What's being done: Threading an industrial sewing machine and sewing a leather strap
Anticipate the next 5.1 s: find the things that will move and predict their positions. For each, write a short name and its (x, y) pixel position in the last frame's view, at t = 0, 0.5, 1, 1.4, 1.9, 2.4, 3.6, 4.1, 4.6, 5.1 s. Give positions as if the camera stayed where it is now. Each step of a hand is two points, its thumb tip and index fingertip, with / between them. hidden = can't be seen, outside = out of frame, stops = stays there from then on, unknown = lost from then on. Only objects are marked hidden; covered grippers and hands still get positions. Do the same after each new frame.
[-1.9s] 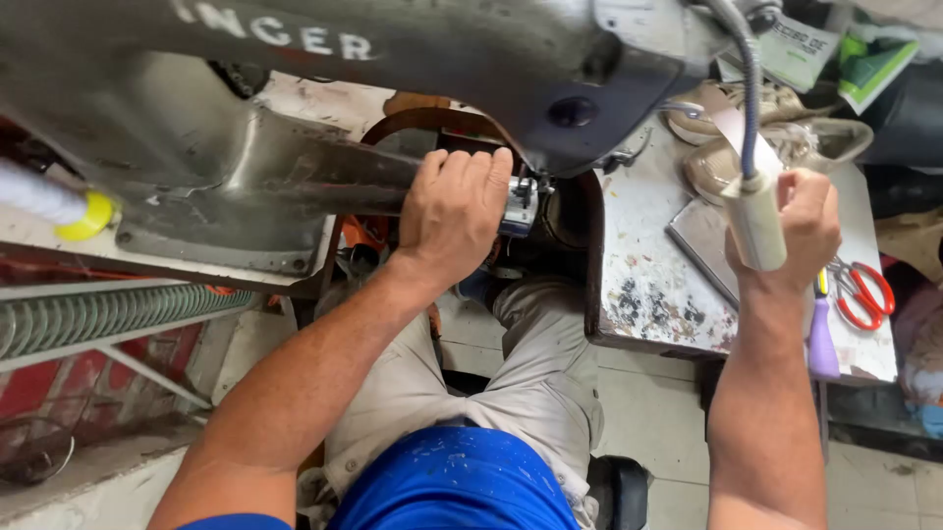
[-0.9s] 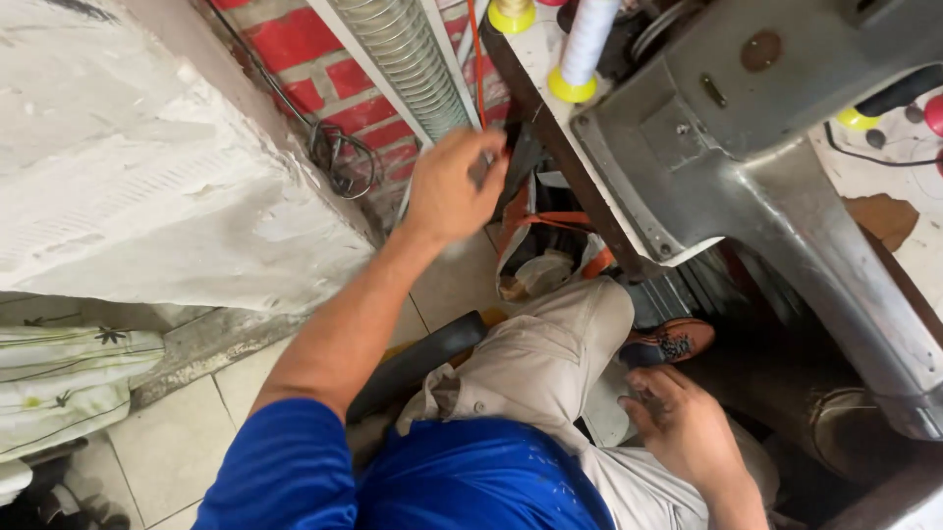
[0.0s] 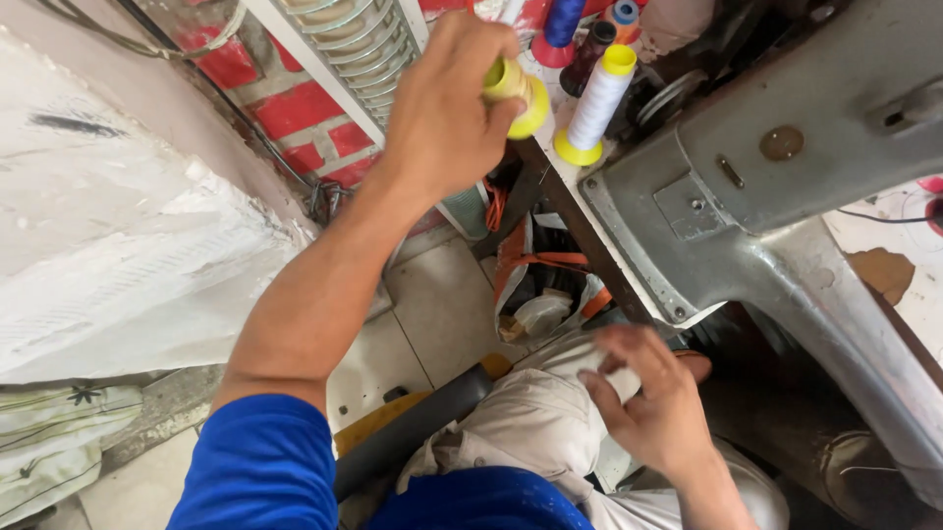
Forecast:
yellow spool of beige thread: (516, 94) (403, 349) (487, 274) (447, 279) (472, 322) (457, 296) (462, 309) (455, 317) stops
beige thread strand: hidden hidden (511, 341) hidden hidden hidden hidden hidden hidden outside
left hand: (517, 102)/(508, 66) (360, 357)/(374, 303) (464, 270)/(465, 233) (448, 281)/(452, 255) (470, 310)/(472, 299) (444, 284)/(445, 294) (466, 311)/(466, 312) (421, 313)/(420, 314) (588, 277)/(597, 249) outside
right hand: (582, 376)/(591, 345) (498, 430)/(488, 422) (525, 368)/(505, 366) (535, 362)/(528, 358) (512, 330)/(515, 337) (488, 322)/(494, 343) (478, 305)/(473, 295) (525, 295)/(531, 284) (613, 303)/(601, 292) outside

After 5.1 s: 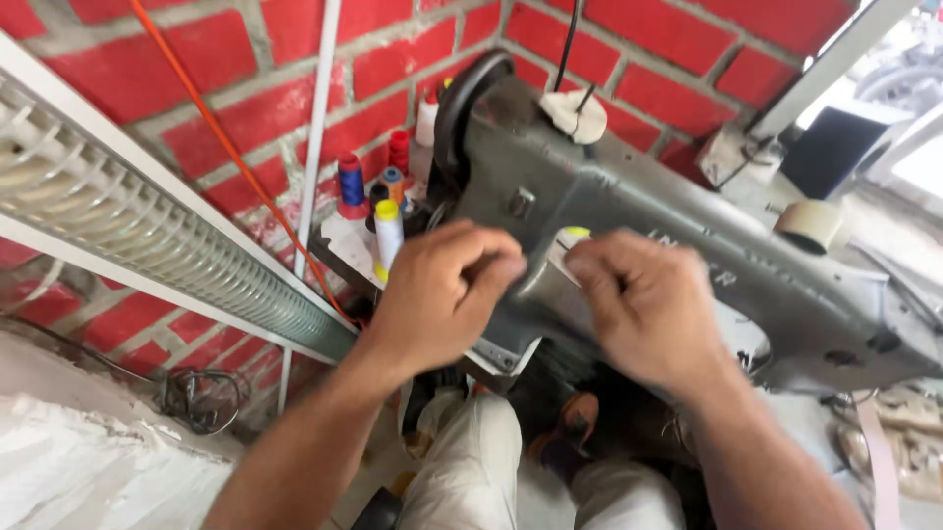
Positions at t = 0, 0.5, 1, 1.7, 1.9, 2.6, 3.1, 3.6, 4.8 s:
beige thread strand: (551, 253) (566, 228) (581, 203) outside outside outside outside (856, 397) hidden
left hand: (518, 251)/(519, 247) (498, 86)/(511, 103) (553, 163)/(551, 170) outside/(942, 382) outside outside/(922, 335) outside outside/(928, 321) outside/(933, 322)
right hand: (569, 256)/(560, 257) (645, 99)/(635, 121) (619, 313)/(614, 316) outside outside outside outside (759, 398)/(772, 436) (768, 430)/(768, 441)

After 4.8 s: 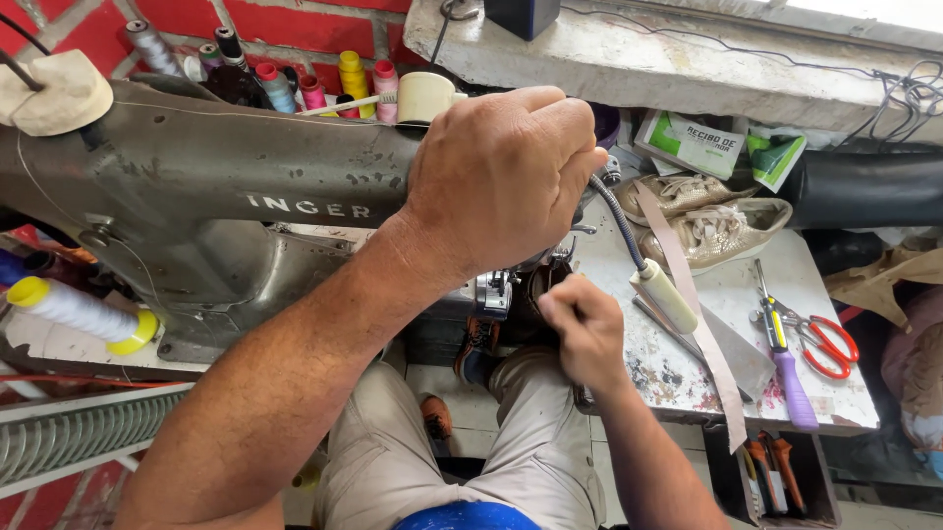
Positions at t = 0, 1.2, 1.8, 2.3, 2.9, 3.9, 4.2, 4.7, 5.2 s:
beige thread strand: hidden hidden (545, 289) hidden hidden (555, 291) (539, 325) (544, 330) (555, 334)
left hand: (603, 155)/(549, 161) (602, 163)/(548, 161) (600, 161)/(545, 162) (600, 160)/(549, 162) (598, 158)/(550, 163) (604, 159)/(551, 164) (588, 184)/(552, 183) (528, 370)/(524, 376) (520, 412)/(528, 422)
right hand: (544, 301)/(548, 310) (591, 303)/(601, 297) (541, 326)/(533, 328) (619, 284)/(597, 284) (592, 224)/(588, 231) (561, 316)/(552, 314) (558, 346)/(551, 341) (538, 418)/(531, 408) (556, 423)/(530, 406)

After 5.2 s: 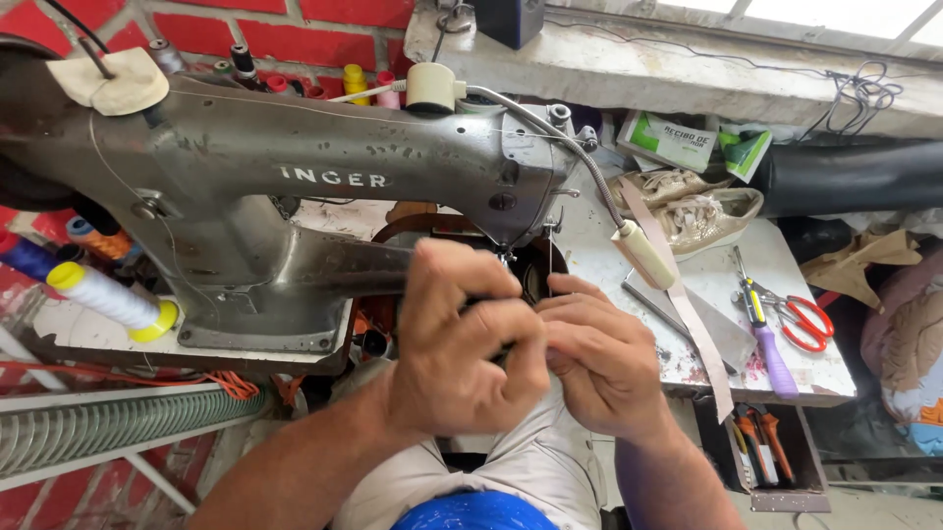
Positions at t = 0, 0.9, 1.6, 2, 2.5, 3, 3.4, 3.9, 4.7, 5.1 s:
beige thread strand: (551, 265) (557, 263) (561, 239) (564, 248) (560, 242) (559, 248) (559, 238) (573, 215) (546, 268) (563, 256)
left hand: (524, 320)/(531, 325) (543, 247)/(534, 250) (510, 198)/(503, 202) (584, 155)/(618, 176) (627, 173)/(622, 196) (606, 175)/(594, 193) (614, 175)/(613, 191) (576, 185)/(598, 196) (595, 179)/(594, 171) (615, 149)/(613, 152)
right hand: (555, 347)/(532, 338) (564, 273)/(562, 271) (587, 236)/(588, 238) (587, 230)/(588, 234) (580, 228)/(576, 233) (592, 238)/(582, 246) (583, 230)/(575, 236) (573, 223)/(569, 231) (569, 261)/(612, 244) (613, 189)/(613, 171)

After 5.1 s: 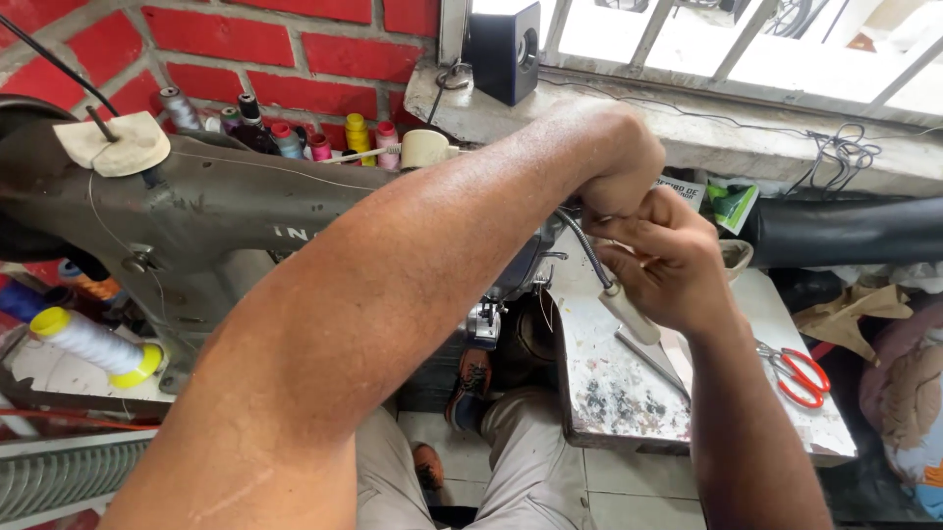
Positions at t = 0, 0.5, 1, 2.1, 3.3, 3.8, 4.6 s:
beige thread strand: (547, 309) (545, 305) (550, 255) (470, 421) (506, 342) (500, 349) (490, 351)
metal roller presser foot: hidden hidden hidden (481, 309) (481, 309) (448, 290) (448, 294)
left hand: (598, 206)/(596, 207) (614, 159)/(635, 154) (537, 287)/(552, 278) (461, 425)/(466, 417) (451, 330)/(446, 276) (443, 290)/(455, 273) (311, 319)/(296, 305)
right hand: (596, 245)/(595, 228) (567, 267)/(569, 261) (556, 292)/(557, 287) (527, 367)/(511, 377) (504, 376)/(504, 391) (491, 389)/(492, 404) (469, 403)/(480, 423)

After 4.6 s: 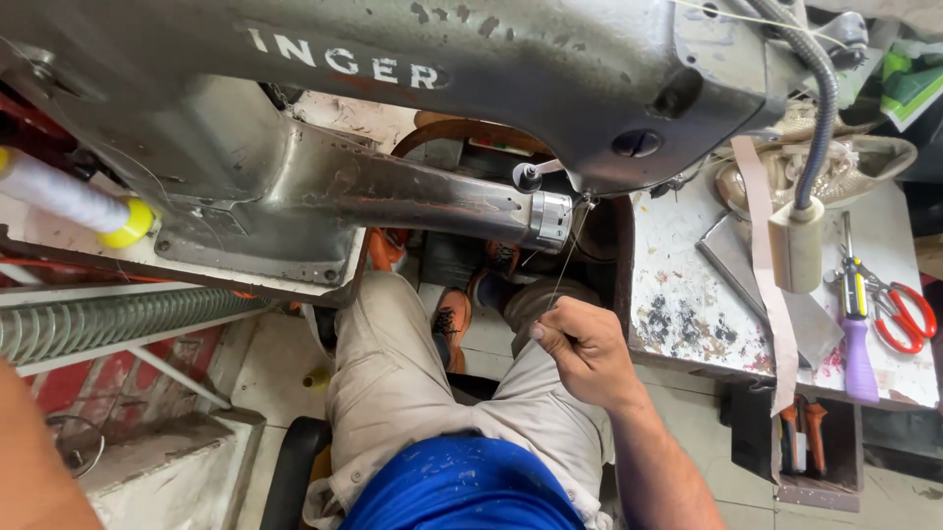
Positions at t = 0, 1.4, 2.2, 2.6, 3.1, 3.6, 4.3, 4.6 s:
red-handled scissors: (891, 306) (891, 306) (891, 307) outside (642, 343) (570, 388) (678, 307) (683, 316)
beige thread strand: (566, 262) (569, 321) (536, 254) (578, 293) (569, 259) (566, 248) (567, 208) (566, 207)
left hand: (341, 205)/(320, 190) (545, 303)/(558, 317) (549, 293)/(555, 301) (549, 281)/(548, 304) (571, 310)/(554, 337) (575, 299)/(565, 316) (537, 222)/(545, 232) (530, 205)/(543, 213)
right hand: (533, 323)/(542, 346) (730, 414)/(736, 420) (907, 329)/(910, 298) outside (601, 323)/(643, 316) (561, 373)/(550, 359) (669, 318)/(693, 296) (598, 311)/(608, 304)

